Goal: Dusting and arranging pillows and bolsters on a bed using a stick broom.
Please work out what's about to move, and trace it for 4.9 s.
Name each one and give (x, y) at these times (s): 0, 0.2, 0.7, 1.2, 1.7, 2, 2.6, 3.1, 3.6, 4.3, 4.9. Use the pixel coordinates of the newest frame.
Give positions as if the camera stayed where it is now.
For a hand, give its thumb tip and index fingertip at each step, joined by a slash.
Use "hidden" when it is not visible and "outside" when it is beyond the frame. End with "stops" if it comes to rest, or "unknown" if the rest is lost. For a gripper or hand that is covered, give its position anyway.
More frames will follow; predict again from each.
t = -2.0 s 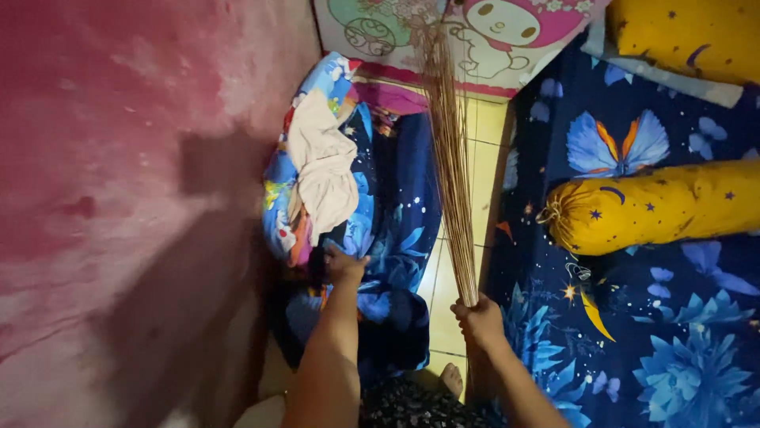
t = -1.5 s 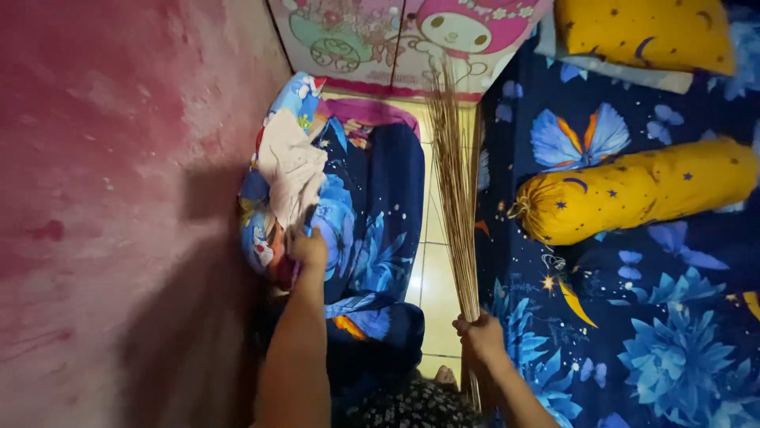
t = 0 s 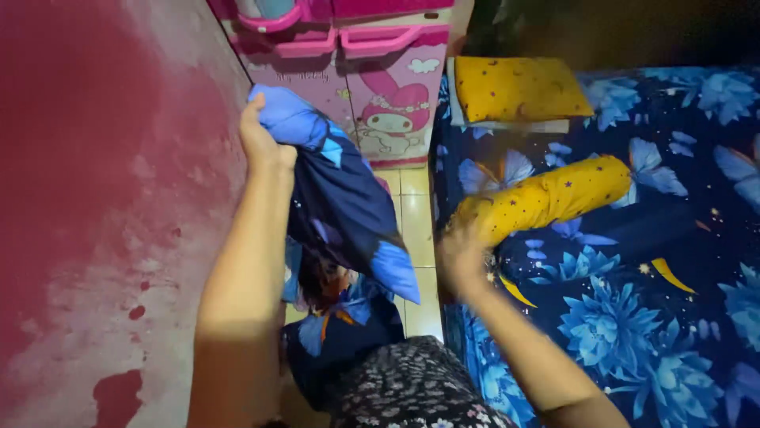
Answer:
stick broom: (457, 190) (416, 287) (395, 208) (414, 268) (407, 204) (438, 95) (441, 79) (545, 60) (372, 174) (559, 109) (614, 175)
large navy butterfly pillow: (338, 196) (331, 214) (329, 202) (333, 227) (297, 225) (301, 244) (415, 200) (400, 206) (319, 215) (296, 219) (311, 230)
left hand: (256, 97)/(266, 88) (239, 91)/(252, 80) (241, 95)/(255, 85) (261, 126)/(271, 115) (190, 199)/(228, 159) (170, 257)/(193, 218) (345, 225)/(344, 224) (342, 161)/(360, 159) (267, 143)/(275, 139) (254, 149)/(261, 141) (261, 158)/(266, 149)
right hand: (455, 239)/(464, 242) (463, 309)/(465, 309) (454, 272)/(462, 261) (437, 305)/(448, 300) (397, 214)/(392, 220) (400, 179)/(402, 176) (427, 161)/(429, 128) (528, 117)/(551, 90) (451, 271)/(450, 254) (498, 197)/(507, 191) (492, 221)/(497, 215)

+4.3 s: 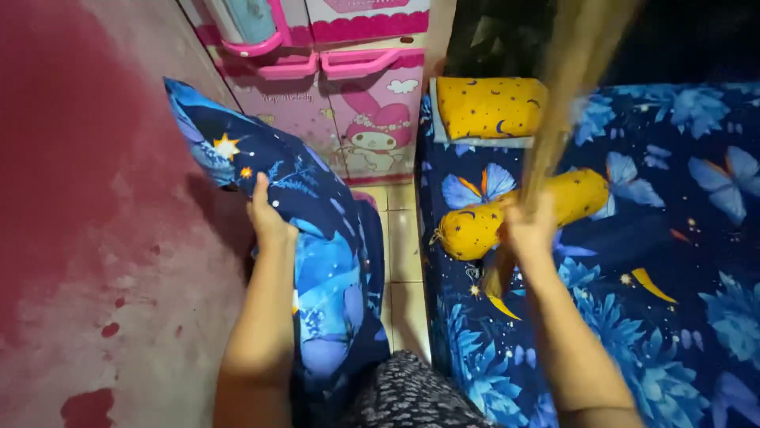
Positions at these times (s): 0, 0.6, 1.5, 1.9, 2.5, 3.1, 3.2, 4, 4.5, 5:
stick broom: (556, 125) (612, 187) (427, 196) (442, 118) (485, 105) (232, 235) (263, 180) (358, 238) (372, 199) (365, 170)
large navy butterfly pillow: (303, 238) (317, 247) (310, 253) (331, 209) (353, 199) (413, 258) (398, 269) (284, 213) (313, 248) (317, 232)
left hand: (262, 171)/(267, 163) (268, 179)/(272, 169) (256, 189)/(268, 180) (232, 212)/(252, 188) (264, 224)/(268, 220) (342, 241)/(354, 236) (358, 240)/(365, 239) (256, 205)/(251, 190) (267, 215)/(264, 211) (249, 192)/(264, 189)
right hand: (500, 210)/(508, 204) (495, 234)/(500, 227) (456, 269)/(460, 255) (442, 183)/(429, 190) (432, 192)/(441, 169) (422, 285)/(421, 266) (431, 290)/(433, 271) (424, 308)/(429, 289) (418, 294)/(424, 283) (383, 258)/(383, 240)

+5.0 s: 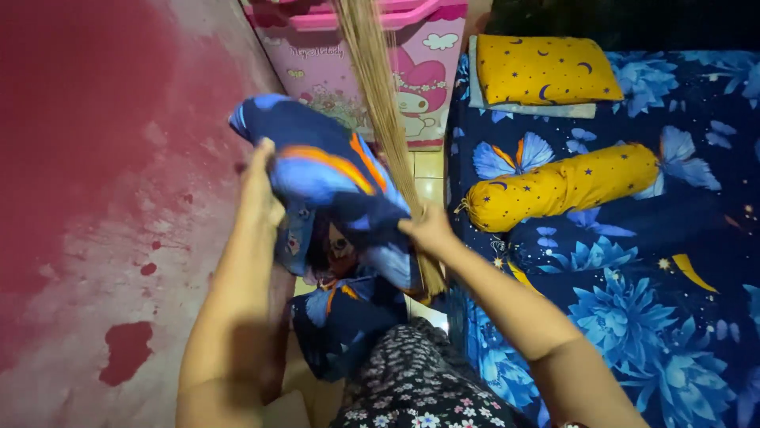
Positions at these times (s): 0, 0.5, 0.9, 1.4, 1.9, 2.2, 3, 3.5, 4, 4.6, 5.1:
stick broom: (386, 131) (370, 129) (379, 118) (705, 125) (670, 141) (416, 192) (480, 206) (472, 195) (401, 244) (399, 229) (470, 138)
large navy butterfly pillow: (332, 190) (400, 246) (398, 234) (373, 238) (319, 220) (327, 225) (330, 210) (334, 205) (326, 212) (346, 242) (340, 204)
left hand: (267, 143)/(282, 142) (412, 238)/(401, 228) (409, 221)/(400, 216) (312, 184)/(328, 190) (282, 177)/(288, 197) (272, 176)/(278, 197) (286, 169)/(299, 188) (291, 166)/(305, 178) (299, 174)/(314, 184) (297, 174)/(315, 178) (283, 171)/(305, 163)
right hand: (397, 224)/(399, 206) (388, 210)/(390, 201) (408, 204)/(410, 192) (638, 143)/(644, 144) (598, 175)/(601, 175) (487, 252)/(498, 237) (477, 281)/(478, 253) (519, 232)/(521, 229) (469, 284)/(468, 274) (463, 302)/(460, 287) (434, 264)/(462, 225)

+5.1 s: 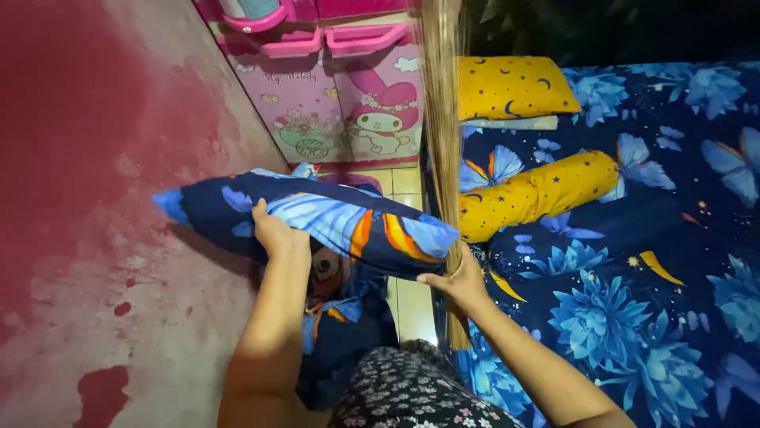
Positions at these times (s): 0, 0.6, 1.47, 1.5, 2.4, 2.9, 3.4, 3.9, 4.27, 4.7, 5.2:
stick broom: (444, 155) (505, 142) outside outside outside outside outside (676, 24) (635, 69) (618, 73) (615, 104)
large navy butterfly pillow: (321, 226) (368, 225) (510, 214) (513, 211) (571, 144) (569, 94) (561, 46) (546, 68) stops
left hand: (261, 197)/(283, 188) (293, 206)/(316, 202) (470, 160)/(472, 166) (474, 157)/(475, 164) (556, 62)/(555, 70) (551, 16)/(545, 25) outside (560, 66)/(554, 77) (566, 70)/(561, 81) (563, 78)/(560, 88) (529, 102)/(526, 108)
right hand: (420, 279)/(443, 238) (456, 234)/(473, 219) (637, 217)/(660, 214) (639, 213)/(663, 211) (697, 112)/(719, 111) (669, 42)/(687, 38) outside (629, 80)/(640, 82) (594, 97)/(596, 104) (582, 98)/(582, 100) (578, 126)/(577, 127)

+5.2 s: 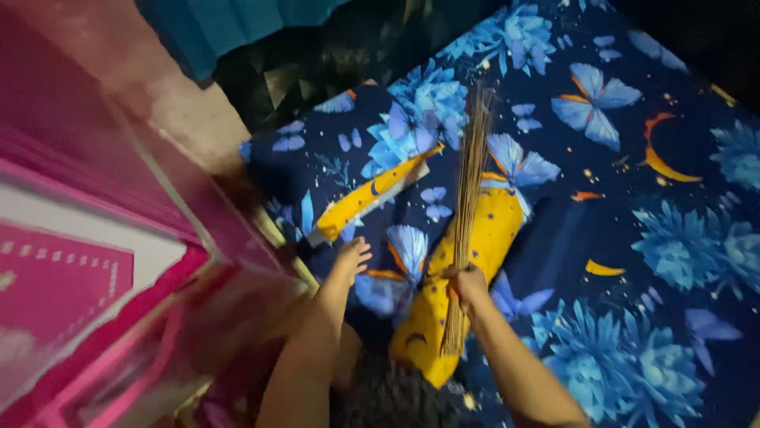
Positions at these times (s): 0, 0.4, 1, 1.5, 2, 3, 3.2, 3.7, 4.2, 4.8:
stick broom: (468, 214) (453, 221) (451, 221) (442, 223) (431, 220) (374, 258) (372, 310) (351, 426) outside outside
large navy butterfly pillow: (344, 155) (358, 165) (354, 137) (353, 149) (330, 350) stops
left hand: (364, 238)/(364, 236) (333, 222)/(317, 225) (322, 178)/(314, 189) (330, 220)/(313, 227) (374, 224)/(372, 219) (405, 308)/(395, 293) (374, 357)/(367, 335) outside outside outside
right hand: (447, 270)/(445, 269) (432, 272)/(434, 270) (434, 276)/(436, 276) (426, 282)/(432, 281) (422, 293)/(423, 287) (414, 375)/(421, 372) (395, 419)/(402, 416) outside outside outside

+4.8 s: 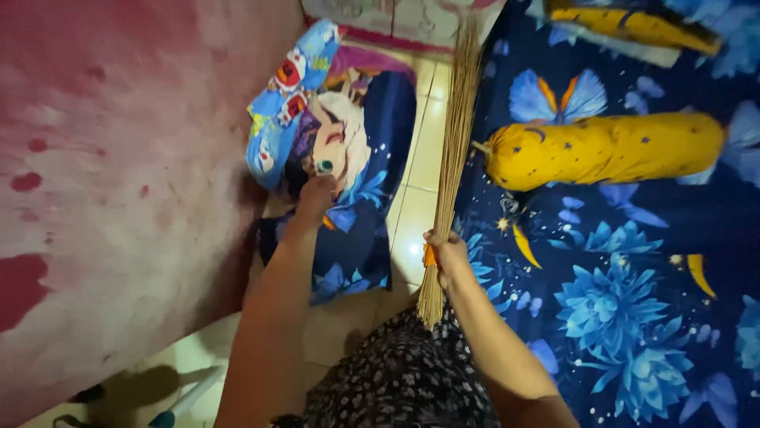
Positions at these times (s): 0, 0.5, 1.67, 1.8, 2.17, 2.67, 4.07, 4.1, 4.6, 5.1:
stick broom: (451, 172) (407, 192) (415, 134) (560, 58) (365, 89) (383, 207) outside (536, 175) (510, 164) (478, 174)
smaller navy butterfly pillow: (335, 252) (313, 250) (276, 227) (267, 205) (250, 93) (272, 167) (280, 194) (281, 193) (262, 119) (211, 119)
left hand: (334, 181)/(337, 188) (361, 224)/(341, 200) (276, 177)/(258, 168) (244, 118)/(223, 114) outside/(161, 0) (150, 18)/(209, 61) outside outside outside outside
right hand: (425, 235)/(428, 233) (391, 249)/(395, 244) (444, 246)/(441, 243) (512, 199)/(515, 191) (442, 267)/(459, 252) (449, 299)/(459, 289) (605, 240)/(594, 234) (538, 248)/(535, 241) (497, 268)/(498, 262) (435, 261)/(441, 260)

